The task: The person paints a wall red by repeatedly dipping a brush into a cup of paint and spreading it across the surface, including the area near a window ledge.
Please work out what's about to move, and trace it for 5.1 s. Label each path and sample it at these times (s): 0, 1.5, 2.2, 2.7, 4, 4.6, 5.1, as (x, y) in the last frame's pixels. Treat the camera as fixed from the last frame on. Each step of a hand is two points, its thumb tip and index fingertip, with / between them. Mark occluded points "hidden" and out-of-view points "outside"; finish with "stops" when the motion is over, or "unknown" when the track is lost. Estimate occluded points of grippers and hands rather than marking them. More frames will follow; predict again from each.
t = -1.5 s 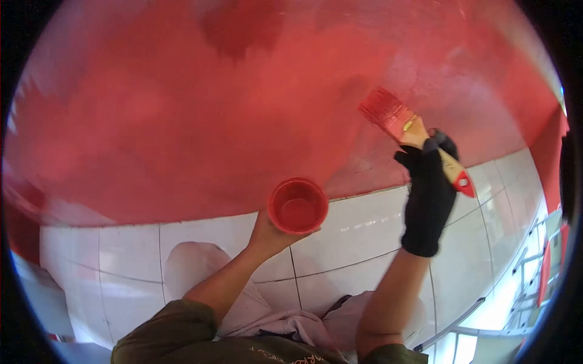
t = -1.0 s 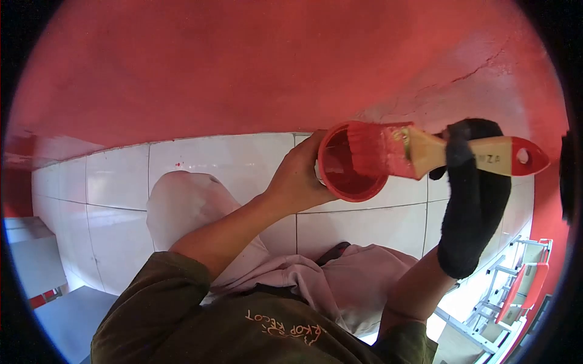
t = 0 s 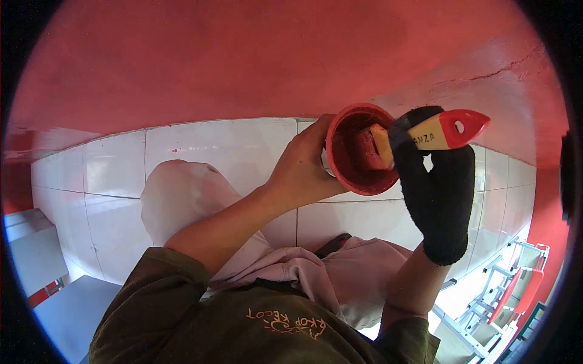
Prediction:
red plastic paint cup: (363, 149) (352, 131) (360, 141) (355, 138) (354, 137) (358, 138) (360, 144)
paintbrush with red-tipped wooden handle: (408, 139) hidden (523, 88) (511, 89) (491, 92) hidden hidden
left hand: (364, 185)/(355, 123) (373, 173)/(361, 112) (379, 185)/(371, 121) (376, 182)/(366, 120) (374, 185)/(361, 113) (379, 185)/(368, 119) (383, 190)/(375, 123)

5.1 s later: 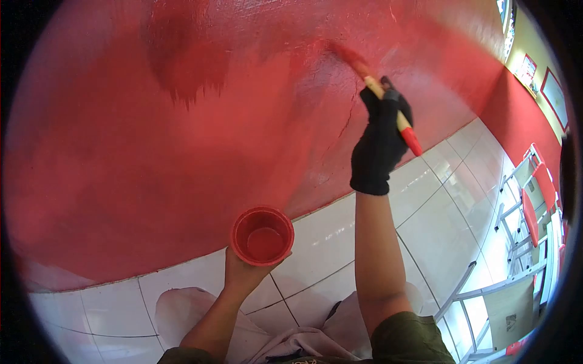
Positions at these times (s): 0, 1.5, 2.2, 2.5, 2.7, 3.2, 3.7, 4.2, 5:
red plastic paint cup: (261, 237) (259, 235) (272, 236) (276, 239) (281, 241) (284, 241) (283, 239) (283, 238) (277, 234)
paintbrush with red-tipped wooden handle: (378, 91) (336, 91) (330, 175) (307, 220) (300, 219) (292, 221) (289, 220) (289, 218) (311, 200)
right hand: (393, 97)/(383, 87) (353, 94)/(342, 79) (338, 179)/(342, 162) (298, 216)/(313, 195) (290, 223)/(296, 207) (282, 227)/(290, 214) (279, 226)/(288, 212) (279, 223)/(288, 211) (310, 182)/(314, 187)

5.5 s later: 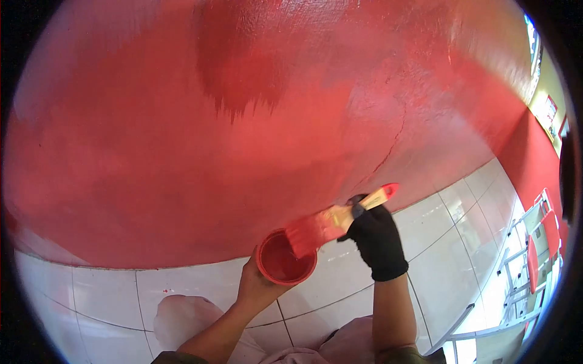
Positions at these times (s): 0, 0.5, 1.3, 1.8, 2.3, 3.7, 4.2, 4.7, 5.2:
red plastic paint cup: (286, 258) (285, 263) (285, 263) (283, 265) (284, 265) hidden (306, 289) stops
paintbrush with red-tipped wooden handle: (344, 217) (379, 164) (397, 140) (373, 166) (334, 202) (347, 121) (370, 85) (369, 139) (367, 155)
left hand: (306, 275)/(283, 240) (304, 284)/(280, 248) stops
right hand: (355, 205)/(348, 204) (379, 170)/(388, 153) (388, 152)/(389, 139) (365, 186)/(370, 170) (334, 209)/(323, 196) (342, 132)/(332, 108) (361, 97)/(356, 73) (362, 162)/(359, 145) (370, 169)/(362, 156)

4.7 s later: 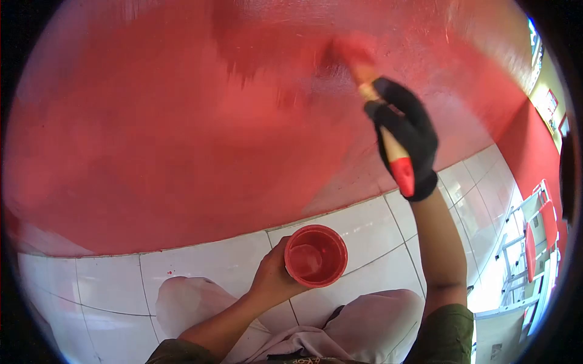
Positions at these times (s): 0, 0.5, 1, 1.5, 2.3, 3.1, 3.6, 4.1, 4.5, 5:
red plastic paint cup: (315, 257) (317, 257) (313, 255) (312, 253) (310, 250) (303, 238) (273, 226) stops
paintbrush with red-tipped wooden handle: (375, 102) (373, 119) (394, 119) (359, 147) (412, 104) (385, 77) (362, 136) (285, 207) (277, 211) (290, 196)
right hand: (369, 124)/(367, 107) (376, 133)/(369, 119) (389, 134)/(385, 118) (360, 160)/(349, 144) (410, 112)/(410, 100) (378, 88)/(380, 69) (372, 137)/(373, 114) (275, 212)/(278, 201) (260, 220)/(275, 211) (278, 195)/(285, 188)

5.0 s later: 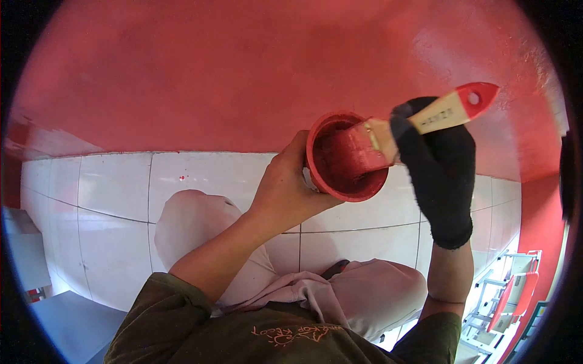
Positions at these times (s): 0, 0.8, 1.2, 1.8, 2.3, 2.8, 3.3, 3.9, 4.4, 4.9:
red plastic paint cup: (346, 157) (328, 144) (339, 152) (343, 162) (346, 177) (352, 199) (358, 209) (347, 236) (302, 240) (236, 242)
paintbrush with red-tipped wooden handle: (404, 130) (454, 52) hidden outside outside (351, 72) (402, 43) (375, 102) (368, 134) (346, 138)
left hand: (353, 193)/(331, 135) (345, 183)/(319, 124) (350, 191)/(327, 132) (351, 202)/(331, 142) (352, 215)/(335, 153) (353, 235)/(343, 174) (354, 245)/(350, 191) (337, 276)/(360, 213) (310, 294)/(334, 210) (270, 286)/(240, 203)
right hand: (395, 123)/(396, 119) (465, 49)/(459, 37) unknown

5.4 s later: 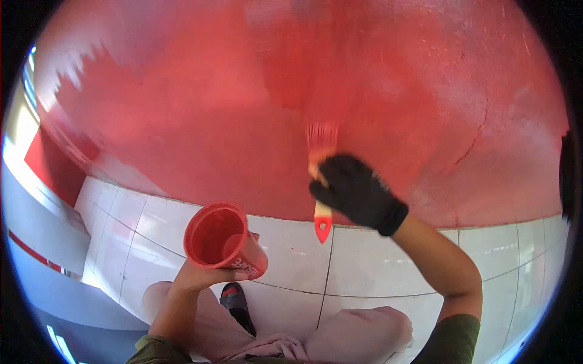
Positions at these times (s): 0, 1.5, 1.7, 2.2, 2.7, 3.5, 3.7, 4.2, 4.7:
red plastic paint cup: (224, 241) (222, 226) (228, 223) (217, 223) (227, 223) (226, 215) (230, 215) (247, 217) (252, 224)
paintbrush with red-tipped wooden handle: (322, 179) outside (231, 12) (282, 132) hidden (343, 73) (298, 186) (269, 157) (272, 168)
left hand: (249, 281)/(238, 222) (223, 264)/(233, 221) (226, 262)/(239, 221) (216, 262)/(228, 214) (227, 261)/(237, 218) (219, 251)/(239, 209) (225, 249)/(240, 208) (246, 249)/(252, 209) (249, 256)/(256, 215)
right hand: (329, 197)/(318, 184) (255, 8)/outside (243, 17)/(221, 11) (275, 147)/(278, 125) outside (341, 81)/(338, 65) (302, 187)/(296, 175) (261, 149)/(281, 136) (269, 157)/(280, 148)

